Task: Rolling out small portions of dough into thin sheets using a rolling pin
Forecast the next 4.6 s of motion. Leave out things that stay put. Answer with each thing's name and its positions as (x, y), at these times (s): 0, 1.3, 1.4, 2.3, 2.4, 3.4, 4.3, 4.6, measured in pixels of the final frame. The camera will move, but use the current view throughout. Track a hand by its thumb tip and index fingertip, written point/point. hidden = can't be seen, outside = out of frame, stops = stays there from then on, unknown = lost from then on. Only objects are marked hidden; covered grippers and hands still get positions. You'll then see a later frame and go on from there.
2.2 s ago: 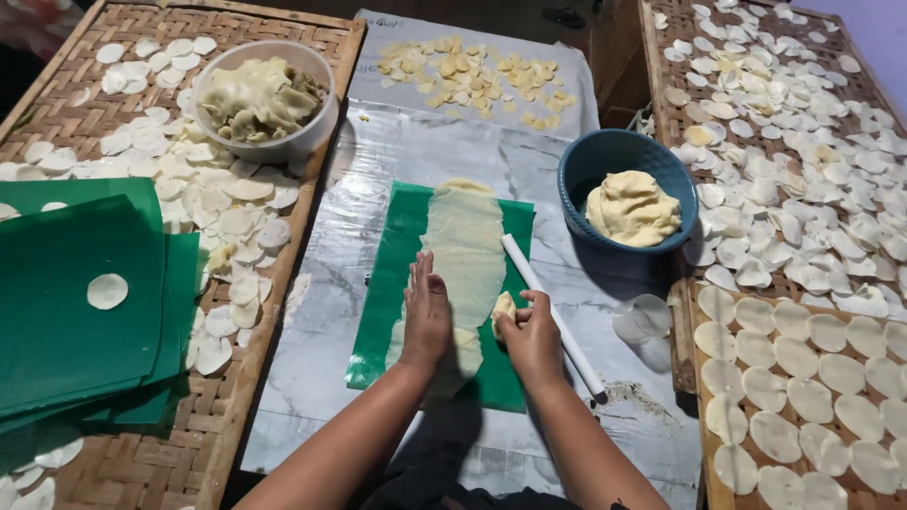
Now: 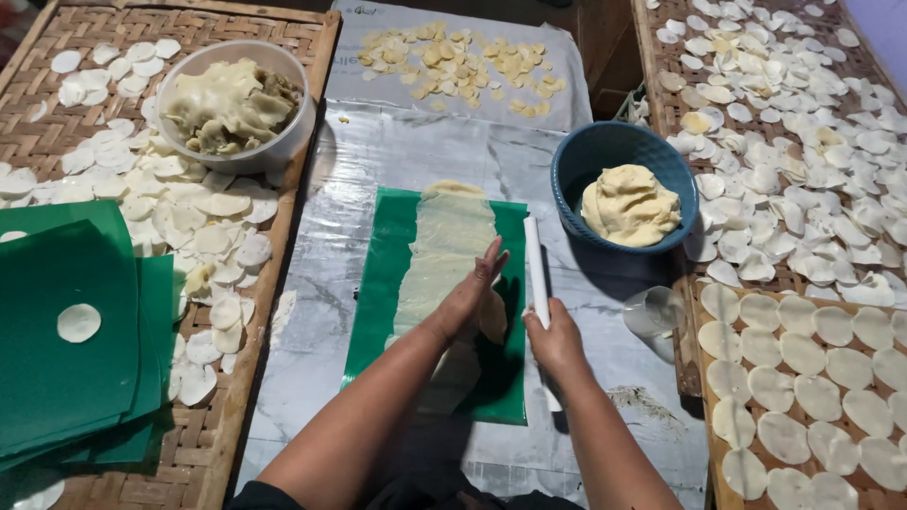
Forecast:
white rolling pin: (543, 313) (515, 331) (514, 328) (501, 330) (499, 334) (486, 346) (488, 365) (497, 386)
left hand: (476, 255)/(498, 235) (474, 305)/(468, 267) (469, 298)/(461, 262) (448, 293)/(439, 256) (448, 290)/(438, 252) (441, 300)/(433, 255) (443, 317)/(437, 272) (444, 349)/(440, 302)
right hand: (529, 317)/(532, 315) (511, 343)/(529, 300) (515, 333)/(534, 296) (509, 338)/(517, 300) (503, 330)/(524, 293) (529, 364)/(519, 330) (522, 347)/(539, 315) (521, 397)/(540, 354)

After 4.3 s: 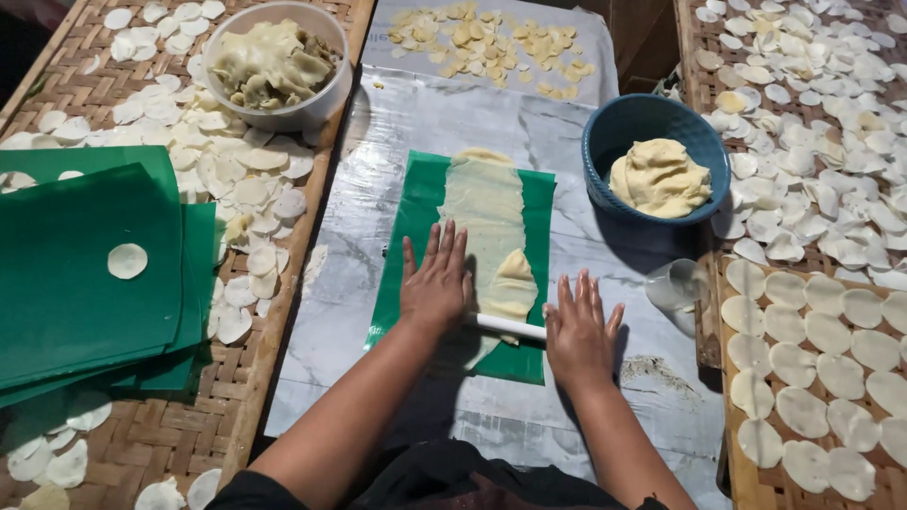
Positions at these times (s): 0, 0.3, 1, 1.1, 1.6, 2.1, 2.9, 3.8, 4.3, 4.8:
white rolling pin: (510, 327) (519, 347) (519, 344) (518, 315) (518, 306) (516, 318) (506, 330) (502, 345) (505, 313) (518, 276)
left hand: (467, 280)/(463, 236) (467, 309)/(465, 264) (468, 317)/(458, 276) (469, 290)/(465, 249) (475, 274)/(467, 233) (479, 262)/(463, 222) (469, 296)/(456, 256) (397, 317)/(382, 277) stops
right hand: (544, 313)/(562, 283) (541, 360)/(562, 319) (559, 367)/(553, 333) (556, 341)/(553, 309) (548, 296)/(572, 268) (543, 289)/(568, 260) (534, 329)/(558, 296) (475, 335)/(495, 297) (479, 311)/(518, 273) (494, 242)/(534, 206)

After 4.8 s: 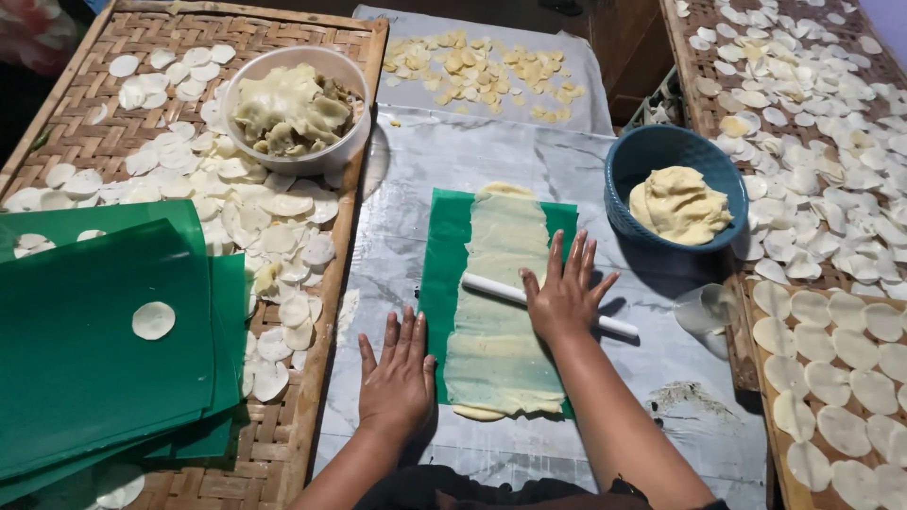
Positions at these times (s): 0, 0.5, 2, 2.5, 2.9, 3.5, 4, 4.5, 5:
white rolling pin: (550, 306) (548, 296) (548, 289) (548, 265) (555, 257) (558, 249) (553, 255) (549, 267) (549, 287)
left hand: (431, 361)/(417, 317) (430, 361)/(417, 317) (431, 362)/(419, 317) (430, 363)/(419, 318) (432, 353)/(419, 315) (524, 217)/(513, 191) (520, 233)/(510, 204) (517, 238)/(508, 213) (519, 268)/(510, 234)
right hand: (524, 273)/(561, 237) (538, 261)/(565, 229) (502, 317)/(517, 274) (540, 273)/(540, 242) (587, 275)/(574, 253) (584, 266)/(570, 240) (588, 274)/(574, 246) (579, 274)/(582, 254) (580, 290)/(596, 264)

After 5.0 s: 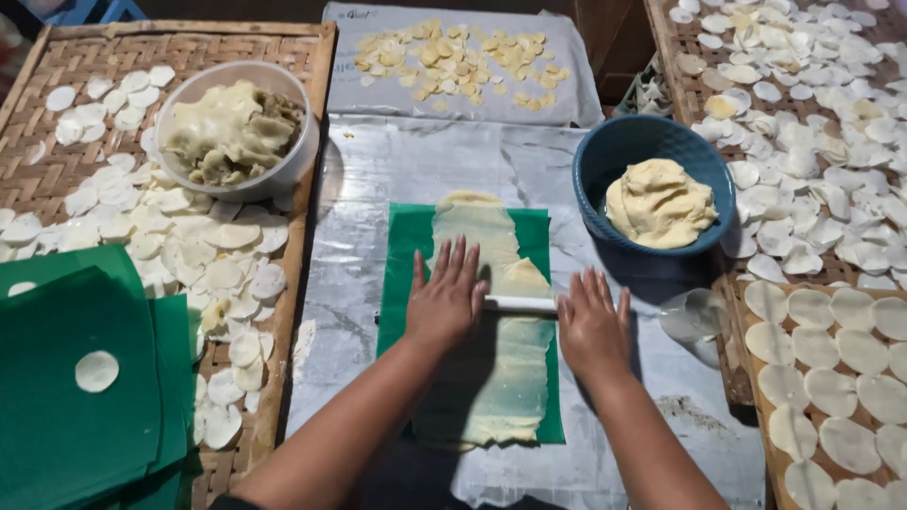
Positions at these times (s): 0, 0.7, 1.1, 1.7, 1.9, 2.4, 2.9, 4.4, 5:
white rolling pin: (522, 305) (517, 327) (528, 361) (510, 305) (509, 289) (506, 278) (501, 269) (507, 223) (495, 277)
left hand: (486, 288)/(476, 250) (477, 296)/(465, 257) (478, 373)/(469, 328) (465, 321)/(469, 289) (480, 286)/(466, 252) (479, 263)/(462, 228) (392, 316)/(373, 281) stops
right hand: (556, 306)/(574, 276) (547, 302)/(562, 268) (559, 375)/(572, 334) (561, 324)/(546, 294) (529, 296)/(548, 254) (520, 283)/(543, 237) (482, 275)/(494, 231) (462, 225)/(495, 187) (479, 271)/(478, 263)

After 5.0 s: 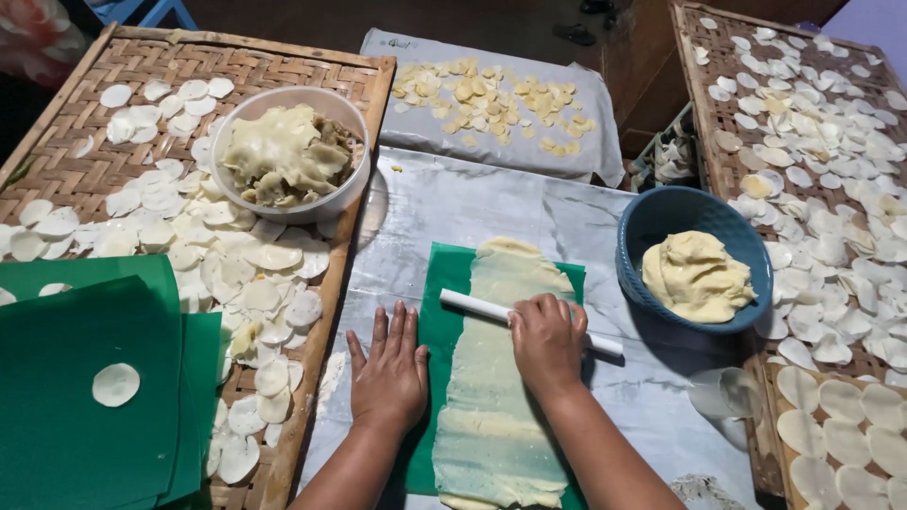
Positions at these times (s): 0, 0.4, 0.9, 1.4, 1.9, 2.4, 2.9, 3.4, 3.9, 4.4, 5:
white rolling pin: (531, 322) (528, 328) (528, 328) (528, 328) (528, 328) (525, 335) (522, 291) (519, 301) (524, 274) (519, 288) (526, 294)
thin strip of dough: (512, 246) (508, 246) (516, 238) (549, 219) (559, 288) (560, 282) (560, 282) (560, 282) hidden hidden hidden
right hand: (516, 313)/(516, 305) (517, 251)/(516, 235) (526, 238)/(517, 235) (561, 207)/(551, 201) (576, 298)/(578, 289) (579, 367)/(572, 341) (560, 314)/(566, 275) (543, 319)/(569, 279) (519, 257)/(549, 229) (509, 293)/(555, 261) (519, 302)/(563, 275)

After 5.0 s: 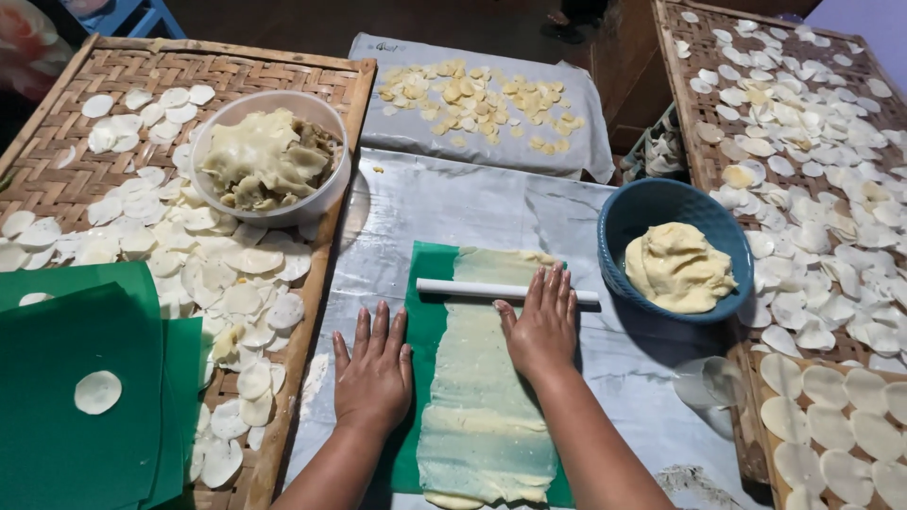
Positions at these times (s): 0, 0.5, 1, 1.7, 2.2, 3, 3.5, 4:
white rolling pin: (507, 292) (510, 312) (514, 322) (520, 346) (517, 310) (511, 317) (510, 323) (500, 364)
left hand: (408, 351)/(399, 312) (407, 354)/(398, 314) (408, 351)/(403, 314) (432, 359)/(423, 315) (509, 286)/(497, 252) (500, 295)/(487, 258) (500, 311)/(480, 268) (480, 342)/(465, 299)
right hand: (501, 300)/(545, 271) (521, 312)/(560, 280) (535, 360)/(562, 320) (590, 381)/(574, 346) (543, 309)/(566, 269) (537, 338)/(561, 294) (529, 324)/(553, 278) (536, 355)/(556, 314)

